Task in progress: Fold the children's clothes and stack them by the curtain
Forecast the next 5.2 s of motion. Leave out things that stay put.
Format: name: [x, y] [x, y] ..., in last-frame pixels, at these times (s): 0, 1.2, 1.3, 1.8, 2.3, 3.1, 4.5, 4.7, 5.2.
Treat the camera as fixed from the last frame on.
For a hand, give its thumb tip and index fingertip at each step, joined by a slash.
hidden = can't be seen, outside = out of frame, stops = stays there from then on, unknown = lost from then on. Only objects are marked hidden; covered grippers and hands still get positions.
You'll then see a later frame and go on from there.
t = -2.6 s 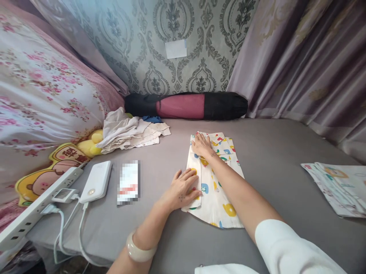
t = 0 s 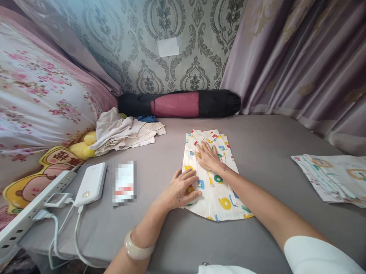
white child's shirt with colorful print: [210, 174] [210, 174] [210, 174] [210, 174] [211, 171] [211, 171] [210, 162] stops
left hand: [201, 195]/[200, 179] [206, 201]/[204, 180] [203, 194]/[202, 179] [189, 183]/[184, 177] [193, 186]/[189, 183] [187, 205]/[192, 186] [184, 179]/[183, 175] stops
right hand: [195, 153]/[196, 145] [222, 190]/[218, 174] [227, 186]/[221, 173] [243, 181]/[240, 178] [239, 194]/[233, 191] [241, 196]/[238, 198] [242, 182]/[238, 184] [242, 183]/[238, 179] [244, 183]/[239, 176]

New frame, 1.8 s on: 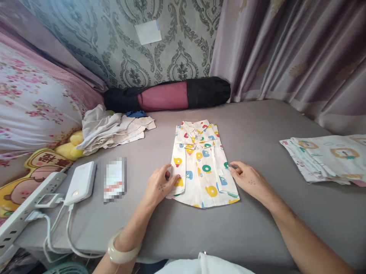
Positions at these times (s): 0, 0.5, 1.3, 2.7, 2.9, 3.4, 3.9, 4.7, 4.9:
white child's shirt with colorful print: [199, 161] [199, 161] [198, 161] [198, 152] stops
left hand: [177, 174]/[173, 168] [179, 177]/[177, 174] [173, 195]/[180, 177] [172, 170]/[172, 167] [171, 170]/[170, 166] [170, 171]/[170, 166] [193, 172]/[193, 159] [195, 174]/[196, 162] [196, 176]/[196, 163]
right hand: [231, 168]/[229, 166] [224, 181]/[221, 178] [227, 182]/[225, 185] [228, 169]/[226, 171] [229, 170]/[227, 167] [231, 169]/[228, 163] [197, 181]/[193, 162] [200, 178]/[196, 164] [200, 179]/[197, 164]

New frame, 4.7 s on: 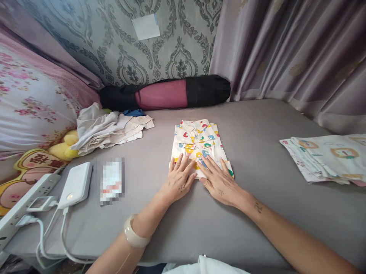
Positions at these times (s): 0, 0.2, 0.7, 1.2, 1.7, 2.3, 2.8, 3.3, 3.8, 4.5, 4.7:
left hand: [195, 175]/[196, 162] [196, 177]/[196, 163] [191, 173]/[189, 160] [187, 170]/[184, 157] [185, 169]/[181, 157] [194, 179]/[197, 179] [194, 174]/[197, 174] [176, 168]/[184, 162] [177, 163]/[178, 158] [176, 161]/[180, 158] [175, 164]/[178, 163]
right hand: [201, 179]/[197, 164] [201, 180]/[197, 164] [207, 174]/[204, 161] [213, 171]/[209, 158] [216, 168]/[215, 156] [205, 181]/[195, 172] [210, 175]/[199, 168] [226, 167]/[212, 159] [230, 164]/[216, 159] [230, 163]/[219, 157] [230, 165]/[221, 160]

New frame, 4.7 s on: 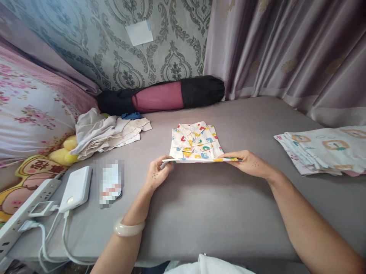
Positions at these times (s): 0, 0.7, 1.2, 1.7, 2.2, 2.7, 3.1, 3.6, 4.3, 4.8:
white child's shirt with colorful print: [196, 145] [199, 152] [198, 144] stops
left hand: [172, 163]/[175, 163] [175, 159]/[177, 159] [176, 139]/[177, 142] [175, 138]/[176, 138] [175, 141]/[176, 137] [186, 138]/[185, 133] [192, 141]/[190, 134] [190, 140]/[189, 136] [189, 140]/[185, 135] [195, 142]/[189, 137]
right hand: [225, 162]/[217, 158] [224, 156]/[217, 153] [215, 136]/[213, 136] [216, 134]/[216, 133] [216, 135]/[214, 132] [200, 135]/[198, 131] [195, 140]/[194, 134] [195, 141]/[194, 134] [195, 142]/[193, 135] [199, 141]/[198, 134]

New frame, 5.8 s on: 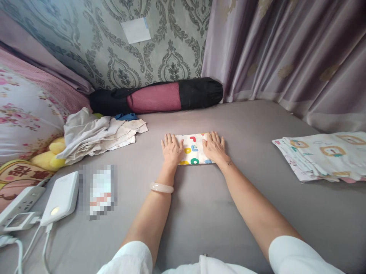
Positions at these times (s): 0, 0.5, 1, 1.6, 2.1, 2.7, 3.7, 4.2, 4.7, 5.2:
left hand: [182, 141]/[174, 135] [181, 142]/[174, 138] [189, 143]/[184, 136] [184, 140]/[183, 135] [164, 135]/[165, 135] [159, 135]/[158, 135] [150, 136]/[151, 134] [149, 136]/[150, 134] [153, 135]/[153, 133] [175, 142]/[175, 134]
right hand: [204, 140]/[208, 133] [205, 140]/[210, 135] [200, 141]/[204, 134] [194, 142]/[197, 135] unknown

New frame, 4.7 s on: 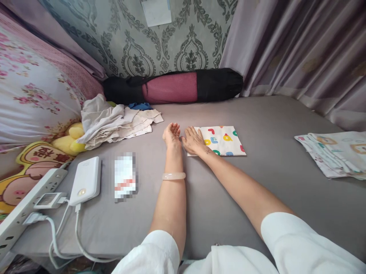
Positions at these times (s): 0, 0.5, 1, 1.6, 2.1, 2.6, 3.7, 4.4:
left hand: [172, 125]/[173, 124] [195, 133]/[195, 125] [197, 134]/[199, 127] [206, 137]/[201, 130] [205, 137]/[201, 131] [205, 137]/[201, 131] [196, 132]/[196, 128] [202, 136]/[202, 131]
right hand: [183, 137]/[186, 129] [200, 134]/[202, 128] [206, 133]/[206, 127] [212, 135]/[212, 128] [219, 134]/[222, 128] [224, 133]/[227, 128] [207, 141]/[210, 132] [211, 137]/[213, 129]

